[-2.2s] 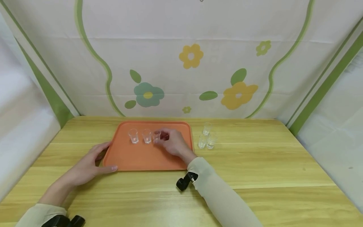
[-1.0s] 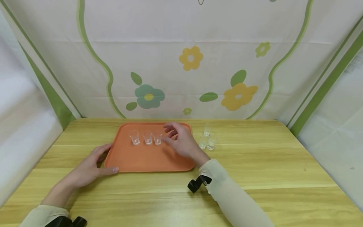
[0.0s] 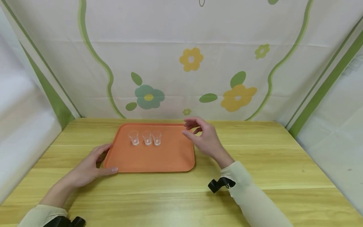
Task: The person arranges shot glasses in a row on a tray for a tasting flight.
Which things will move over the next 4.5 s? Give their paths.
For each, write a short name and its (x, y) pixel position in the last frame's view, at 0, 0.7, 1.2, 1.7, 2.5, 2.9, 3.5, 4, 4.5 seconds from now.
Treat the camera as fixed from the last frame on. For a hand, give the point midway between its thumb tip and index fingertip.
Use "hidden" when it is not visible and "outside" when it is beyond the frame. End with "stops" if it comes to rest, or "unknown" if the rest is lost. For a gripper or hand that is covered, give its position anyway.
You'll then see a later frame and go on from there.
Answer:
right hand: (183, 127) (209, 123) (214, 134) (212, 139) (212, 143) (212, 143) (212, 142) stops

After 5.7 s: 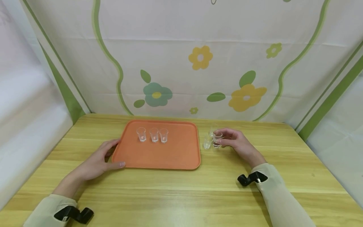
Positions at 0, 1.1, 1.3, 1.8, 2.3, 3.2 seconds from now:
clear shot glass: (217, 139) (215, 130) (212, 129) (192, 135) (183, 138) (178, 139)
right hand: (217, 138) (214, 129) (210, 129) (189, 135) (180, 138) (175, 139)

